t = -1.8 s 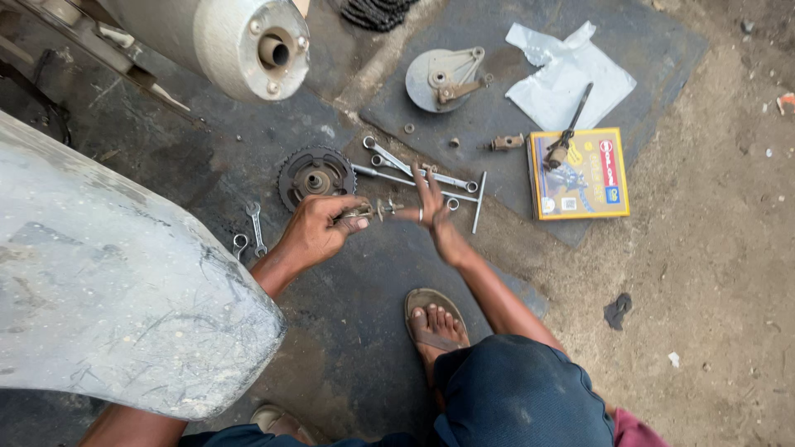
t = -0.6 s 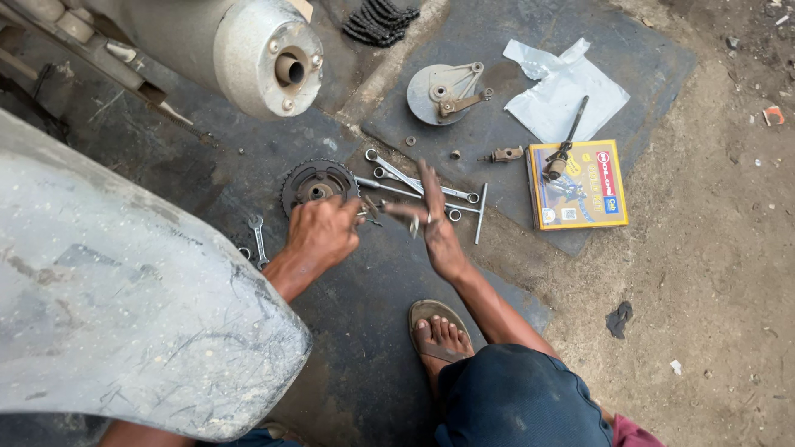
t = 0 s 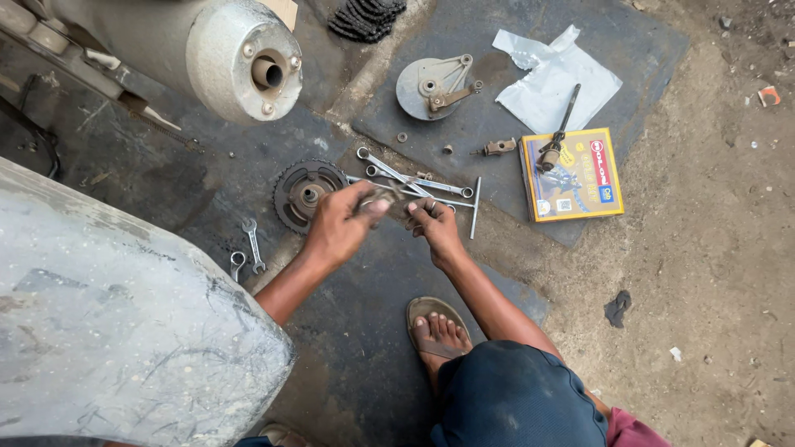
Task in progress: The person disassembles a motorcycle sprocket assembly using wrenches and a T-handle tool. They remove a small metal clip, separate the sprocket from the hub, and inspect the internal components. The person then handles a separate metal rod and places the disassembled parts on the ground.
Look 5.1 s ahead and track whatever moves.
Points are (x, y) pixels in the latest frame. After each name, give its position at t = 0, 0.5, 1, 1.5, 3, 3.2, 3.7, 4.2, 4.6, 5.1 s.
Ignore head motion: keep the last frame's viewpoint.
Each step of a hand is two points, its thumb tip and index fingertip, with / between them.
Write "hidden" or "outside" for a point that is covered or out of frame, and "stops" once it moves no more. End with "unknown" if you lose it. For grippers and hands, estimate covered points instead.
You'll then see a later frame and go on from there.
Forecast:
small metal chain adjuster bracket with threaded bolt: (383, 201) (370, 217) (331, 219) (333, 212) (379, 247) (347, 224) (351, 232) (326, 222) (320, 204) (351, 191)
small silver open-ended wrench: (416, 216) (380, 205) (366, 229) (414, 204) (401, 227) (364, 181) (371, 212) (357, 209) (345, 201) (378, 186)
left hand: (379, 207)/(382, 201) (361, 228)/(358, 208) (339, 223)/(328, 214) (341, 221)/(331, 208) (389, 264)/(382, 260) (329, 242)/(326, 240) (352, 241)/(356, 235) (298, 238)/(310, 224) (302, 226)/(296, 222) (360, 193)/(355, 195)
right hand: (410, 205)/(407, 209) (387, 205)/(392, 224) (372, 228)/(366, 221) (398, 200)/(402, 197) (359, 211)/(377, 204) (379, 201)/(378, 188) (356, 201)/(344, 197) (366, 205)/(385, 201) (351, 201)/(370, 205) (364, 204)/(360, 202)

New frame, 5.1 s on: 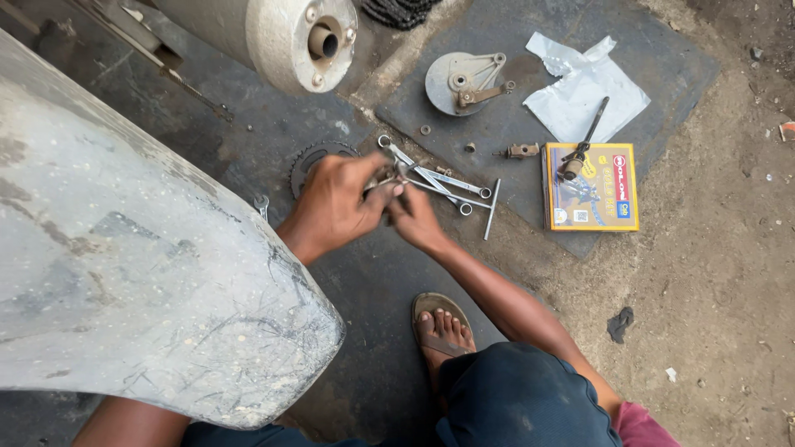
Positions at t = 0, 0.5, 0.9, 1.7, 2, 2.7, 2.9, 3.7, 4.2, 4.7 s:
small metal chain adjuster bracket with threaded bolt: (384, 178) (372, 183) (377, 186) (384, 189) (389, 192) (407, 240) (415, 229) (446, 189) (466, 164) (452, 186)
small silver open-ended wrench: (400, 176) (404, 181) (408, 184) (409, 184) (413, 192) (430, 199) (437, 193) (460, 168) (472, 154) (473, 205)
left hand: (393, 180)/(387, 181) (368, 193)/(359, 189) (361, 197)/(361, 184) (362, 206)/(374, 181) (377, 202)/(377, 182) (394, 245)/(380, 236) (357, 212)/(340, 202) (347, 202)/(331, 185) (462, 187)/(455, 170) (458, 190)/(452, 189)
right hand: (384, 194)/(380, 191) (424, 223)/(412, 177) (434, 227)/(414, 181) (435, 225)/(414, 183) (430, 228)/(429, 191) (422, 168)/(430, 155) (431, 183)/(427, 156) (401, 149)/(389, 126) (453, 156)/(451, 139) (474, 218)/(470, 222)

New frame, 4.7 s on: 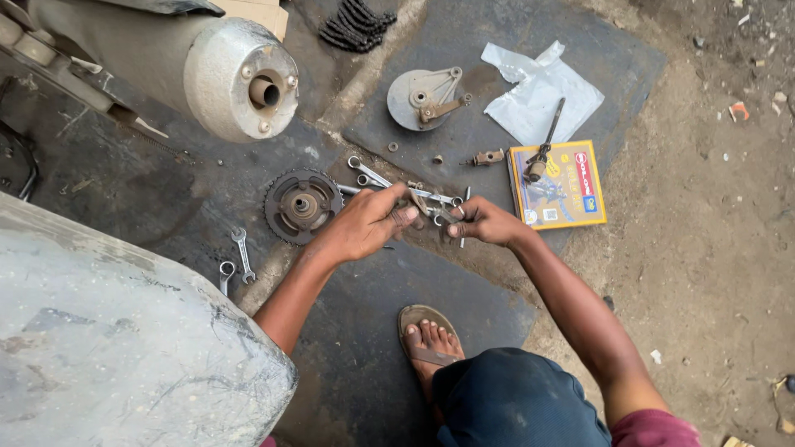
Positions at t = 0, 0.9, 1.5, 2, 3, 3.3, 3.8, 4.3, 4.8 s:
small metal chain adjuster bracket with threaded bolt: (414, 206) (409, 189) (419, 193) (449, 237) (374, 212) (386, 220) (410, 249) (377, 233) (362, 218)
small silver open-ended wrench: (443, 217) (440, 186) (445, 187) (465, 221) (425, 220) (414, 220) (420, 209) (405, 204) (392, 201)
left hand: (419, 210)/(415, 208) (408, 201)/(394, 196) (419, 207)/(403, 201) (457, 257)/(446, 243) (387, 223)/(356, 219) (408, 226)/(373, 238) (426, 251)/(407, 273) (383, 238)/(361, 233) (378, 220)/(367, 223)
right hand: (445, 230)/(443, 234) (470, 227)/(454, 189) (470, 231)/(458, 193) (428, 208)/(431, 198) (434, 219)/(439, 215) (419, 235)/(421, 227) (373, 165)/(357, 147) (413, 219)/(418, 206) (408, 219)/(405, 217)

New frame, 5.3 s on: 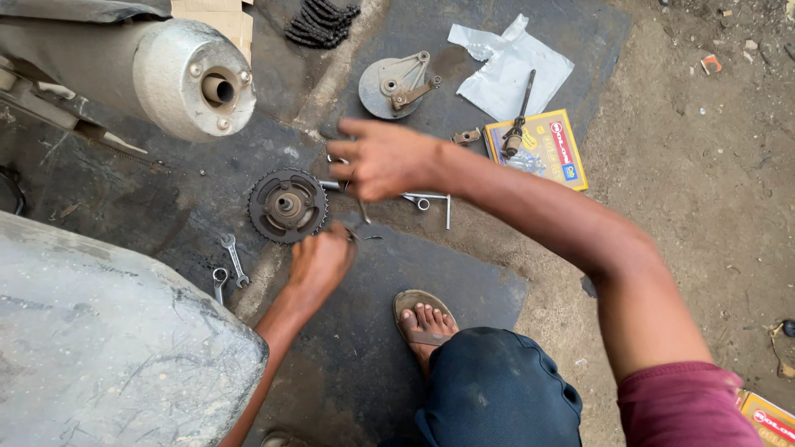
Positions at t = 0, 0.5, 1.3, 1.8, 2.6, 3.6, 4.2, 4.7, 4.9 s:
small metal chain adjuster bracket with threaded bolt: (349, 235) (331, 206) (335, 219) (324, 221) (336, 208) (347, 207) (403, 243) (322, 217) (326, 208)
small silver open-ended wrench: (363, 209) (346, 197) (354, 191) (356, 189) (373, 199) (367, 197) (406, 204) (350, 205) (354, 204)
T-handle socket wrench: (402, 194) (397, 193) (393, 193) (389, 202) (382, 205) stops
left hand: (349, 239)/(335, 238) (336, 219)/(316, 213) (343, 224)/(323, 226) (333, 226)/(313, 228) (343, 214)/(325, 210) (354, 216)/(336, 212) (415, 255)/(397, 262) (331, 222)/(314, 222) (338, 212)/(324, 217)
right hand: (363, 186)/(359, 177) (352, 202)/(341, 180) (365, 197)/(363, 184) (361, 200)/(365, 189) (383, 212)/(374, 187) (389, 222)/(374, 189) (359, 179)/(359, 180) (383, 221)/(374, 206) (363, 225)/(362, 219)

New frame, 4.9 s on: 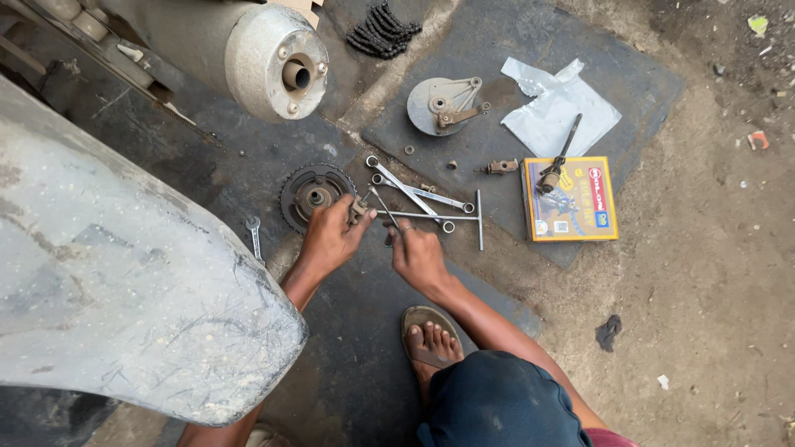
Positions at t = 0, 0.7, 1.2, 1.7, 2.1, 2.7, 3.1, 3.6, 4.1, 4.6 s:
small metal chain adjuster bracket with threaded bolt: (359, 209) (374, 205) (368, 193) (384, 212) (388, 211) (390, 210) (395, 213) (413, 231) (376, 210) (391, 226)
small silver open-ended wrench: (386, 210) (409, 208) (417, 216) (410, 218) (416, 224) (420, 223) (424, 224) (438, 229) (398, 207) (434, 184)
left hand: (370, 215)/(355, 217) (384, 212)/(369, 208) (375, 193)/(374, 173) (401, 222)/(388, 191) (400, 221)/(383, 193) (402, 222)/(385, 195) (407, 222)/(390, 201) (422, 244)/(411, 230) (383, 217)/(367, 198) (390, 245)/(380, 221)
right hand: (392, 232)/(391, 226) (421, 227)/(417, 221) (432, 236)/(427, 225) (425, 237)/(415, 226) (430, 245)/(415, 232) (436, 245)/(422, 232) (440, 244)/(425, 233) (432, 234)/(431, 219) (440, 236)/(425, 223) (452, 176)/(446, 164)

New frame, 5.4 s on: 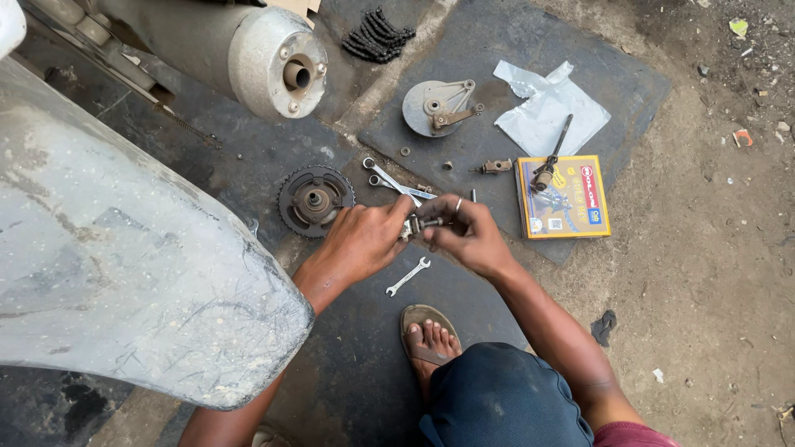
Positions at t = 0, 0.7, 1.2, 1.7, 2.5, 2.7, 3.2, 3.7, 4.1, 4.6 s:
small metal chain adjuster bracket with threaded bolt: (412, 227) (411, 223) (413, 223) (414, 221) (416, 222) (414, 222) (419, 212) stops
left hand: (401, 240)/(400, 211) (404, 237)/(402, 208) (407, 237)/(408, 202) (408, 237)/(409, 204) (408, 239)/(408, 201) (408, 238)/(408, 200) (410, 231)/(408, 200) stops
right hand: (425, 230)/(421, 217) (427, 227)/(424, 219) (429, 221)/(430, 224) (432, 216)/(432, 223) (432, 223)/(430, 214) (430, 216)/(435, 227) (438, 210)/(431, 205) (436, 216)/(435, 206) (436, 218)/(435, 203) (438, 215)/(442, 197)

